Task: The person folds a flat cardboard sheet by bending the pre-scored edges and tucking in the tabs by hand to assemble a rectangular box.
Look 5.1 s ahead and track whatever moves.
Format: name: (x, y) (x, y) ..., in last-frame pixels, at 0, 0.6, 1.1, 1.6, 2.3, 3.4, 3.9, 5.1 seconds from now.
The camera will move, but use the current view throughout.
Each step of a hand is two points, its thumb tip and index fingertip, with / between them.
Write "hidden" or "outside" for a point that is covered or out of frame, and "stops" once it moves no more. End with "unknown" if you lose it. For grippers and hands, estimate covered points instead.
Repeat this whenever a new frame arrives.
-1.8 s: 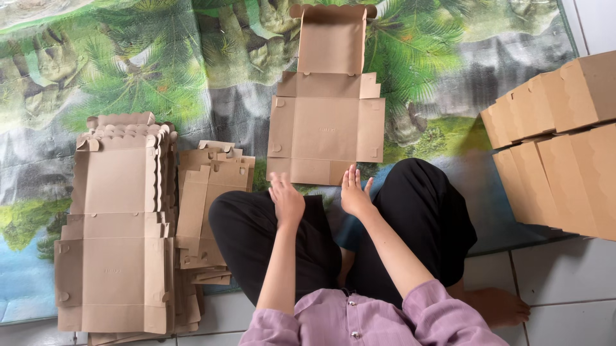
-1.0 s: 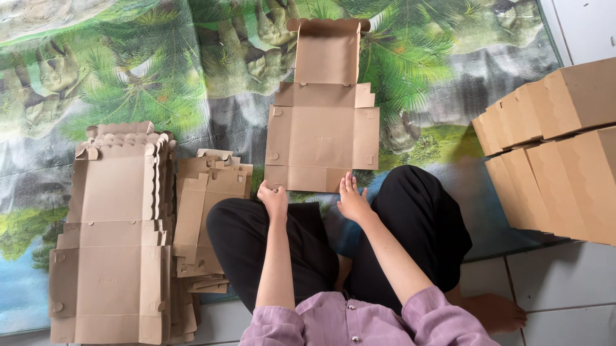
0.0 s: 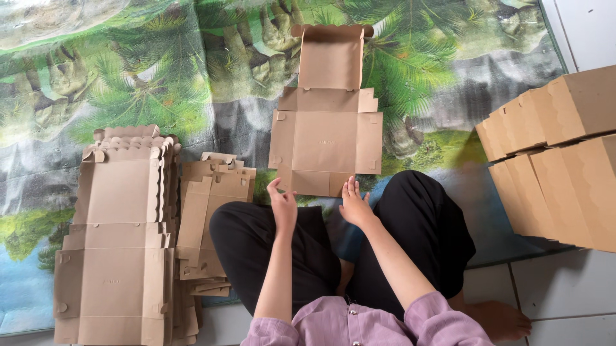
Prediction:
left hand: (288, 196)/(280, 180) (306, 207)/(312, 187) (313, 215)/(317, 193) (310, 213)/(313, 188) (310, 212)/(313, 188) (310, 213)/(314, 191) (296, 193)/(299, 189) (314, 205)/(317, 196)
right hand: (340, 207)/(346, 184) (346, 203)/(353, 180) (344, 203)/(352, 181) (344, 202)/(352, 181) (346, 210)/(353, 189) (351, 198)/(353, 174) (349, 216)/(353, 196) (327, 214)/(310, 193)

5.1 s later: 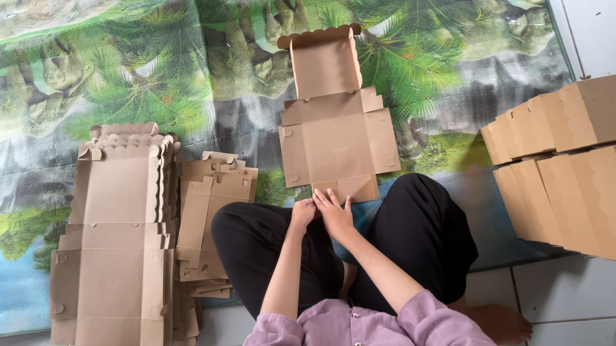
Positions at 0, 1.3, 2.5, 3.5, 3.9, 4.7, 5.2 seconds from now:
left hand: (317, 206)/(320, 198) (318, 203)/(320, 198) (339, 219)/(316, 190) (345, 229)/(315, 187) stops
right hand: (331, 216)/(313, 194) (326, 207)/(312, 190) (365, 153)/(369, 152) (345, 142)/(348, 128) (347, 130)/(349, 118) (373, 179)/(357, 166) (368, 160)/(350, 141)

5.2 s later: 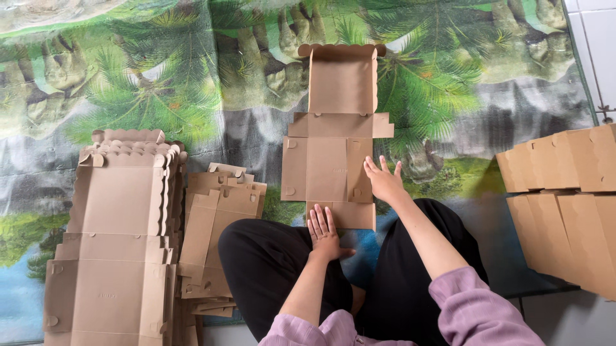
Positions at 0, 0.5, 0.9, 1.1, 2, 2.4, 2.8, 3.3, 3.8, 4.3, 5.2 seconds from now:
right hand: (383, 186)/(365, 164) (375, 168)/(365, 144) (386, 163)/(392, 144) (386, 159)/(395, 139) (376, 151)/(367, 127) (376, 145)/(369, 121) (371, 144)/(367, 124) (369, 159)/(367, 138) (368, 175)/(365, 152) (360, 188)/(367, 177) (361, 213)/(363, 212)

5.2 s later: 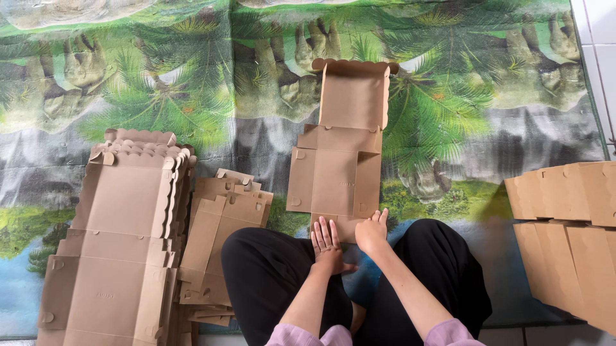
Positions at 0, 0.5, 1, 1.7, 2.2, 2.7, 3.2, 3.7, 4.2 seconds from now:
right hand: (364, 229)/(367, 228) (368, 241)/(371, 218) (371, 226)/(372, 201) (374, 183)/(374, 162) (373, 179)/(376, 157) (376, 178)/(371, 168) (384, 165)/(371, 172) (378, 174)/(371, 162) (379, 180)/(371, 151)

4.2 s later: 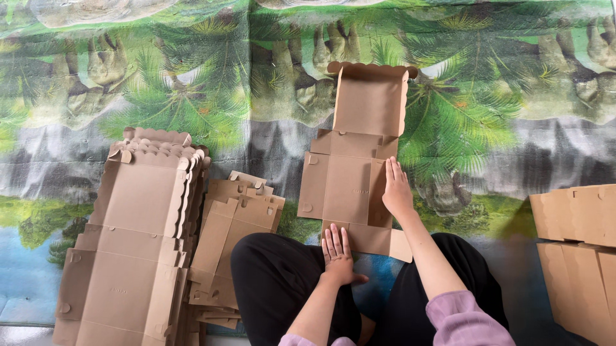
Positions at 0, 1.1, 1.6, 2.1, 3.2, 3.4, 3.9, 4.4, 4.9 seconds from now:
brown cardboard box blank with scalloped lid: (364, 164) (363, 165) (361, 165) (361, 169) (369, 177) (370, 176) stops
left hand: (369, 280)/(341, 230) (370, 281)/(341, 230) (368, 282)/(340, 231) (367, 286)/(342, 232) (345, 240)/(343, 228) (316, 225)/(307, 210) (336, 240)/(338, 223) (361, 263)/(347, 231) (355, 258)/(347, 236)
right hand: (394, 190)/(387, 160) (390, 172)/(390, 145) (386, 206)/(381, 185) (395, 235)/(387, 218) (375, 248)/(390, 220) (375, 251)/(388, 223) (367, 251)/(388, 222) (369, 246)/(386, 217) (355, 249)/(335, 222)

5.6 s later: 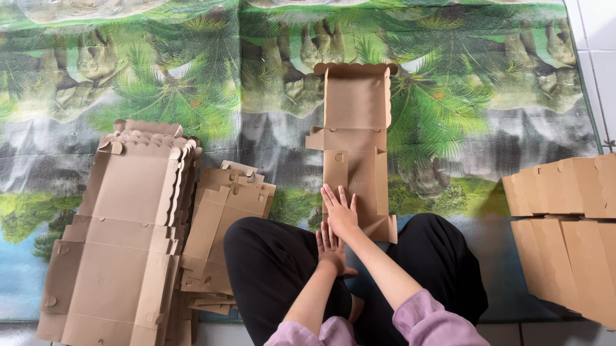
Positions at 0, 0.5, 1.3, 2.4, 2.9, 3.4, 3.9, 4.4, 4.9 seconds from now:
left hand: (360, 276)/(339, 231) (358, 272)/(340, 223) (359, 269)/(340, 219) (358, 265)/(342, 226) (359, 271)/(346, 227) (358, 270)/(338, 220) stops
right hand: (332, 219)/(323, 189) (338, 195)/(323, 169) (336, 175)/(324, 145) (331, 220)/(325, 198) (332, 225)/(323, 200) (341, 205)/(324, 174) (334, 165)/(324, 145) (329, 172)/(321, 153) (326, 168)/(312, 149)

